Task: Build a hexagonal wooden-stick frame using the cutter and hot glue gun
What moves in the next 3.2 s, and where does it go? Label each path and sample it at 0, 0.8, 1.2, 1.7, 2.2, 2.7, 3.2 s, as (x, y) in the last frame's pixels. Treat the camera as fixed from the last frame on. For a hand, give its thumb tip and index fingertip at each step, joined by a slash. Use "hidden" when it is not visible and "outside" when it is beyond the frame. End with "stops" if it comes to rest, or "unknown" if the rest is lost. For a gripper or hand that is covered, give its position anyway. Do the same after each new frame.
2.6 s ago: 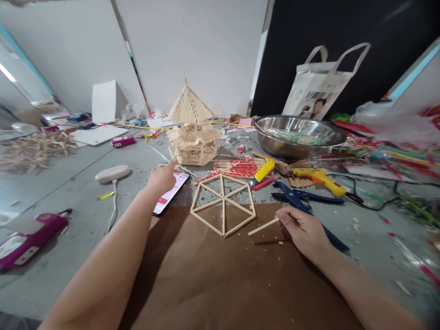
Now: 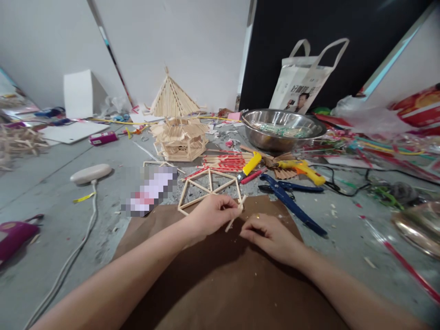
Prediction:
short wooden stick: (236, 214) (246, 219) (239, 206) (223, 209) (230, 218) stops
left hand: (241, 211)/(238, 218) (250, 218)/(249, 221) (241, 200)/(239, 204) (226, 210)/(225, 215) (229, 212)/(227, 217) (232, 213)/(230, 216) (233, 215)/(231, 215)
right hand: (243, 232)/(243, 238) (239, 241)/(232, 217) (249, 220)/(252, 235) (264, 199)/(265, 202) (251, 213)/(243, 207) (247, 219)/(237, 208) (247, 219)/(238, 209)

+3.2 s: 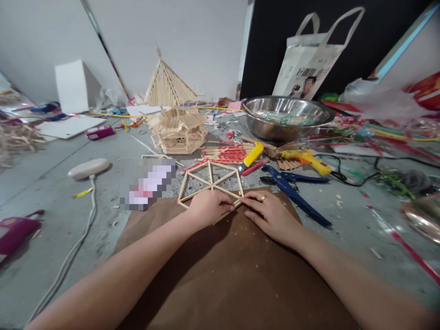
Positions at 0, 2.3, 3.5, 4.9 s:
short wooden stick: (231, 208) (216, 203) (218, 189) (219, 189)
yellow hot glue gun: (311, 159) (312, 147) (262, 194) (258, 204)
left hand: (233, 207)/(231, 208) (223, 198)/(220, 202) (222, 183)/(218, 188) (222, 182)/(218, 187)
right hand: (248, 211)/(239, 201) (317, 149)/(317, 150) (259, 209)/(258, 206) (255, 219)/(257, 213)

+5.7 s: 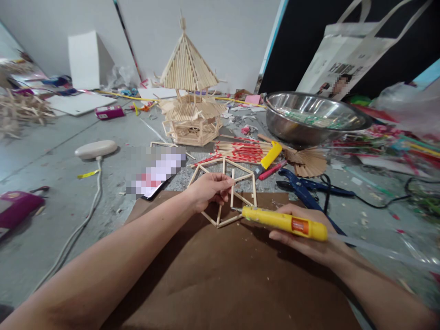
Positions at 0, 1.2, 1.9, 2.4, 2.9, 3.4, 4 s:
short wooden stick: (232, 188) (234, 195) (236, 202) (237, 202) (236, 202) (236, 201) (236, 196)
yellow hot glue gun: (285, 224) (305, 198) (307, 195) (306, 195) (309, 194) (306, 195) (289, 215)
left hand: (237, 181)/(231, 186) (242, 189)/(235, 193) (243, 197)/(237, 201) (243, 197)/(238, 200) (243, 196)/(237, 200) (243, 196)/(237, 199) (244, 188)/(237, 192)
right hand: (268, 232)/(275, 224) (289, 203)/(287, 212) (293, 197)/(293, 210) (292, 197)/(293, 210) (294, 197)/(293, 210) (291, 198)/(290, 209) (274, 226)/(282, 224)

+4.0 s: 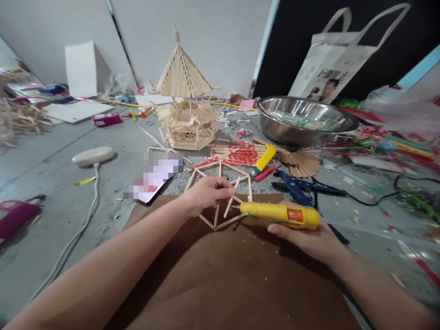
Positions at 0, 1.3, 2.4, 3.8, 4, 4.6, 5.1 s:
short wooden stick: (232, 198) (233, 200) (231, 204) (232, 216) stops
yellow hot glue gun: (280, 214) (292, 205) (339, 170) (327, 172) stops
left hand: (239, 190)/(233, 194) (240, 194)/(233, 198) (234, 203)/(233, 206) (237, 210)/(238, 216) (236, 211)/(236, 217) stops
right hand: (269, 226)/(277, 224) (275, 213)/(275, 205) (333, 160)/(337, 170) (256, 211)/(251, 201) (254, 213)/(249, 204) (251, 214)/(247, 206) (250, 213)/(246, 207)

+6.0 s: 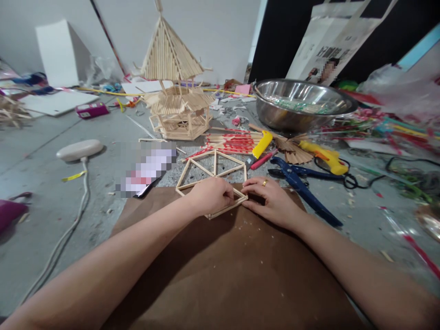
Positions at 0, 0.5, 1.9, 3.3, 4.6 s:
short wooden stick: (227, 207) (226, 208) (223, 209) (223, 209) (236, 202)
left hand: (232, 201)/(231, 203) (226, 204)/(228, 209) (218, 210)/(223, 210) (220, 208)/(220, 209) (231, 207)/(230, 205)
right hand: (245, 201)/(241, 195) (244, 202)/(238, 199) (231, 200)/(230, 202) (231, 198)/(231, 204) (249, 200)/(242, 195)

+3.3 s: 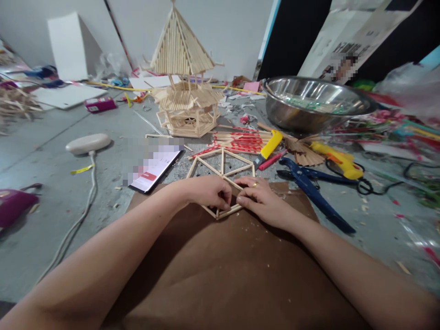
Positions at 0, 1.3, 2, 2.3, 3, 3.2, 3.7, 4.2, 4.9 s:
short wooden stick: (230, 209) (244, 202) (236, 210) (236, 210) (236, 210) (236, 210) (236, 210) (235, 216) (231, 221)
hexagonal wooden-stick frame: (222, 176) (222, 178) (222, 179) (222, 181) (224, 185) (224, 185) (224, 184) (230, 188) (227, 189)
left hand: (227, 208)/(227, 209) (238, 208)/(237, 205) (219, 178)/(215, 180) (218, 188)/(215, 189) (236, 274)/(235, 239) (232, 270)/(233, 240) (209, 195)/(209, 193) (203, 195)/(207, 194) (190, 182)/(182, 169)
right hand: (239, 198)/(238, 204) (256, 201)/(249, 196) (282, 184)/(276, 185) (271, 201)/(268, 200) (271, 244)/(258, 212) (282, 214)/(281, 192) (264, 197)/(248, 190) (264, 204)/(255, 203) (265, 211)/(252, 211)

